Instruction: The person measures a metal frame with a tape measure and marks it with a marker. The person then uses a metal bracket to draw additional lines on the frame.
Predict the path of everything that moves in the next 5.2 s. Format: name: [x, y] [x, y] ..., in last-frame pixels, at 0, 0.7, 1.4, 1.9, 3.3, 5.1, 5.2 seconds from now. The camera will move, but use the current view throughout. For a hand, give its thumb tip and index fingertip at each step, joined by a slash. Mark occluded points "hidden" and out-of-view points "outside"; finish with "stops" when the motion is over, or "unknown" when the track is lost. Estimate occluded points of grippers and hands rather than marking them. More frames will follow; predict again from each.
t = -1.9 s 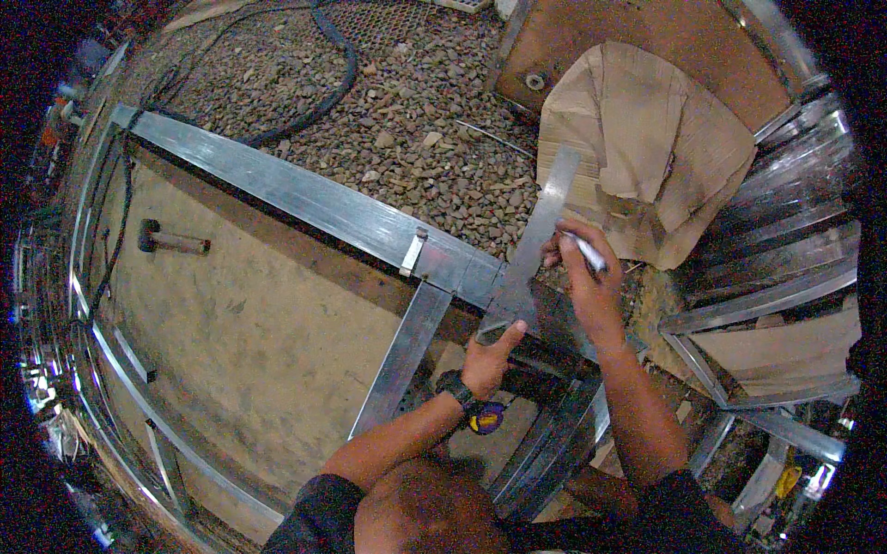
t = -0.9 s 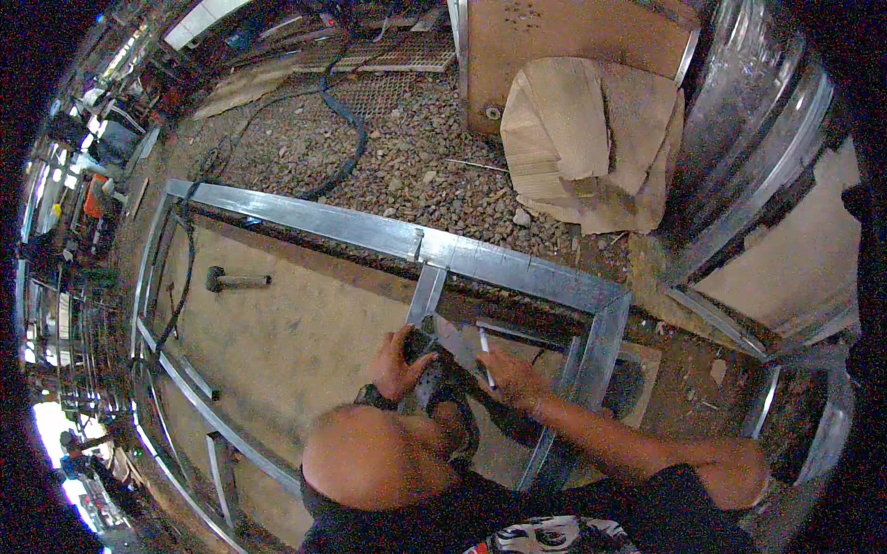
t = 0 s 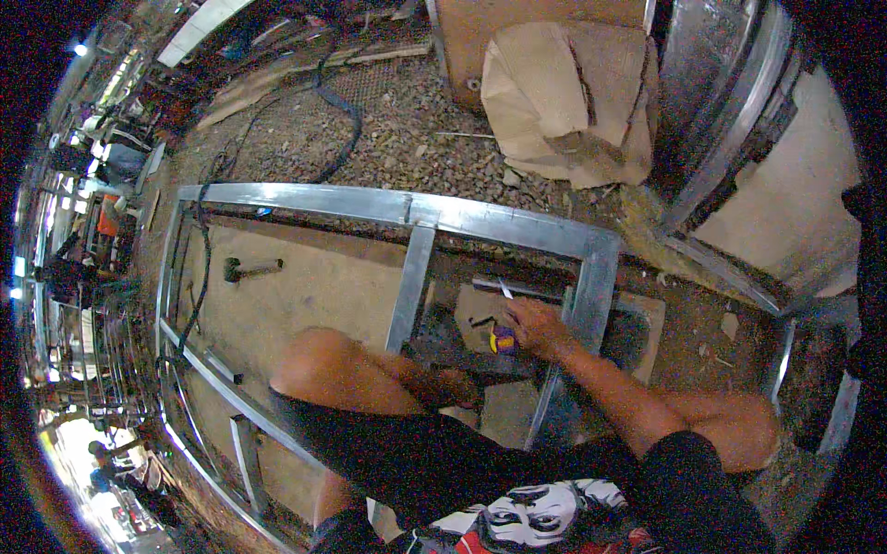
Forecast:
white marker pen: [506, 292] [512, 284] [549, 201] [634, 219] [561, 220] [584, 248] [585, 250]
yellow and purple tape measure: [503, 339] [505, 318] [550, 219] [626, 227] [553, 237] [566, 251] [566, 251]
small metal bracket: [409, 209] [409, 209] [409, 209] [411, 208] [476, 304] stops
left hand: [354, 363]/[345, 350] [273, 324]/[265, 288] [392, 215]/[396, 219] [414, 216]/[394, 195] [420, 214]/[422, 208] [432, 238]/[423, 232] [434, 239]/[424, 232]
right hand: [509, 322]/[505, 304] [500, 331]/[502, 301] [549, 239]/[547, 217] [623, 234]/[626, 224] [555, 251]/[560, 237] [575, 279]/[578, 258] [574, 280]/[576, 258]

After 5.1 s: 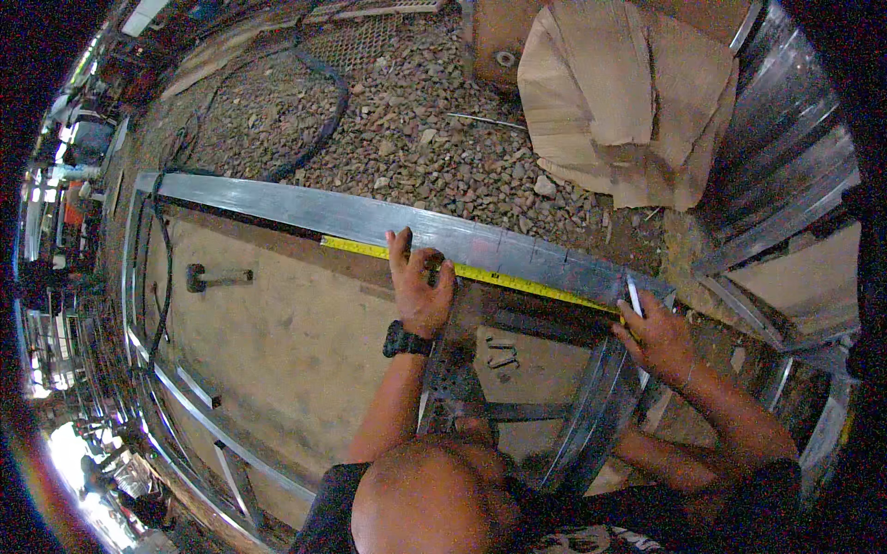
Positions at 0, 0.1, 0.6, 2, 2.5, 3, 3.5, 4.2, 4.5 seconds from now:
white marker pen: [635, 298] [636, 301] [635, 304] [627, 298] [626, 299] [631, 289] [667, 300] [701, 301] [704, 300]
yellow and purple tape measure: [628, 317] [628, 318] [627, 320] [621, 320] [617, 325] [618, 319] [655, 321] [678, 333] [679, 332]
left hand: [448, 264]/[437, 256] [451, 266]/[439, 256] [453, 264]/[440, 257] [450, 257]/[438, 252] [445, 258]/[431, 247] [428, 269]/[415, 255] [423, 256]/[414, 248] [441, 260]/[431, 254] [445, 259]/[435, 252]
right hand: [620, 333]/[626, 306] [619, 335]/[624, 307] [619, 338]/[623, 310] [614, 333]/[617, 306] [606, 338]/[616, 304] [615, 335]/[625, 303] [650, 317]/[667, 285] [661, 333]/[690, 301] [662, 334]/[689, 303]

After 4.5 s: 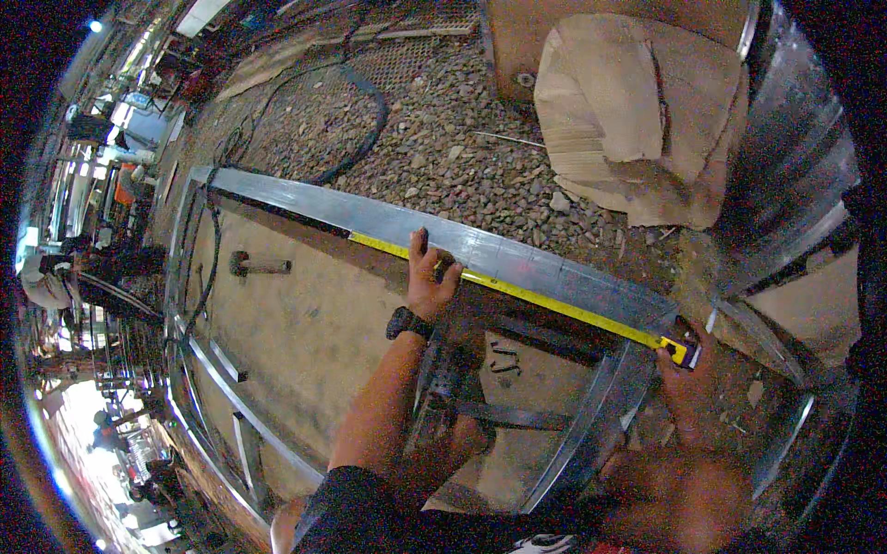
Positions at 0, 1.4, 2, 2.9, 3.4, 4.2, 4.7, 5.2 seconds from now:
white marker pen: [711, 321] [712, 322] [713, 323] [612, 274] [578, 298] [585, 289] stops
right hand: [666, 354]/[695, 323] [669, 358]/[698, 327] [667, 361]/[700, 326] [576, 270]/[587, 263] [539, 287]/[553, 291] stops

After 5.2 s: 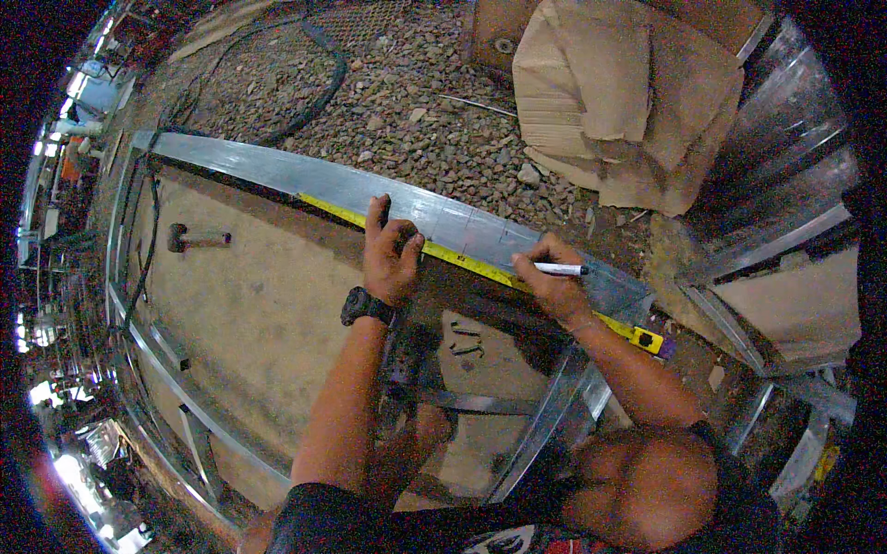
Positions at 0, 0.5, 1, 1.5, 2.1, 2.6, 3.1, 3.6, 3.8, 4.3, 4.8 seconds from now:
white marker pen: [557, 269] [549, 273] [546, 274] [545, 275] [570, 309] [581, 335] [580, 335] [585, 304] [574, 286] stops
right hand: [513, 261]/[527, 266] [511, 264]/[525, 270] [509, 264]/[523, 271] [508, 266]/[521, 274] [535, 297]/[551, 270] [572, 320]/[571, 305] [572, 320]/[571, 306] [558, 292]/[567, 274] [536, 277]/[548, 273] [541, 276]/[553, 286] [543, 275]/[554, 286]

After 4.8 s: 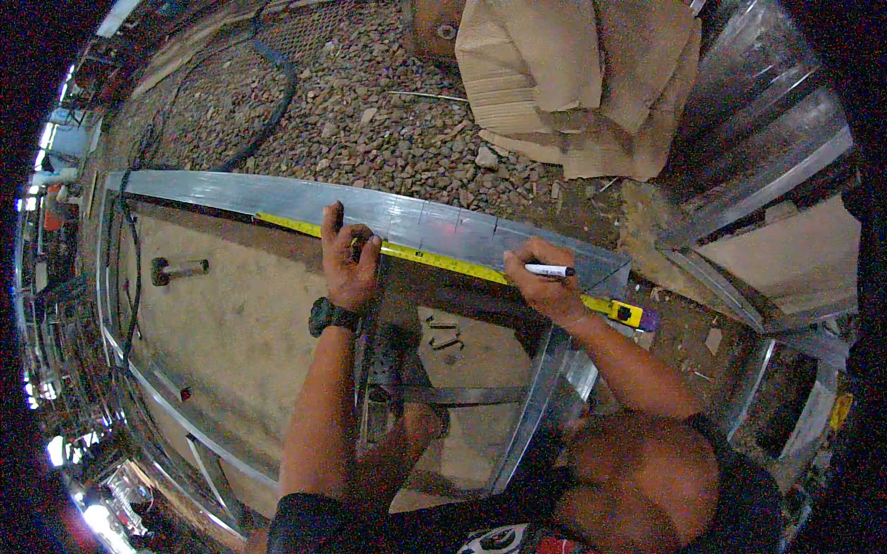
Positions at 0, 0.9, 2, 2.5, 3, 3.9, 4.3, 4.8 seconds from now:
white marker pen: [547, 270] [543, 273] [564, 324] [563, 324] [565, 295] [574, 287] stops
right hand: [507, 260]/[521, 270] [504, 263]/[519, 272] [556, 311]/[550, 294] [556, 309]/[551, 295] [536, 286]/[543, 272] [536, 270]/[549, 282] stops

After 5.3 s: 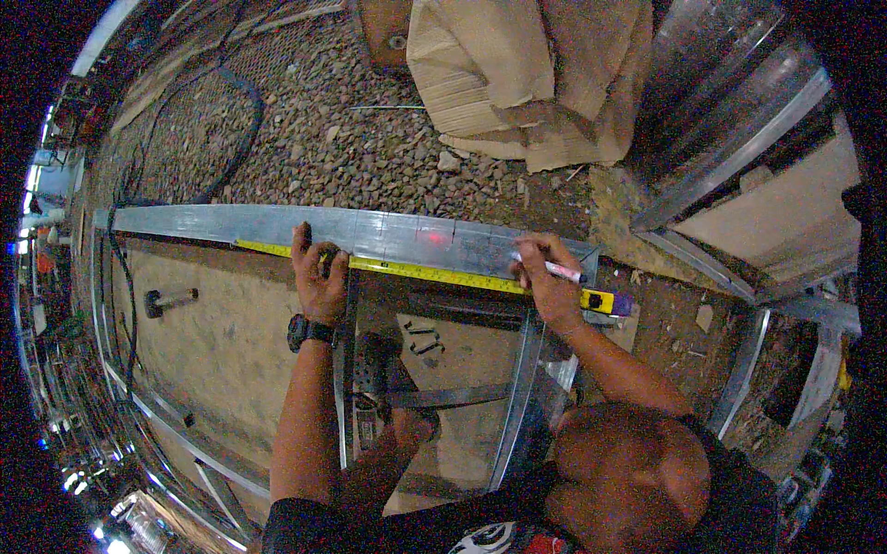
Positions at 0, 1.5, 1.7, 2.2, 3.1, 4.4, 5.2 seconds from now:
white marker pen: [556, 269] [540, 325] [539, 323] [559, 306] [560, 263] [581, 269] [605, 313]
right hand: [515, 256]/[520, 253] [532, 316]/[521, 296] [530, 314]/[521, 294] [530, 298]/[531, 281] [529, 269]/[533, 273] [548, 263]/[544, 255] [578, 304]/[611, 271]

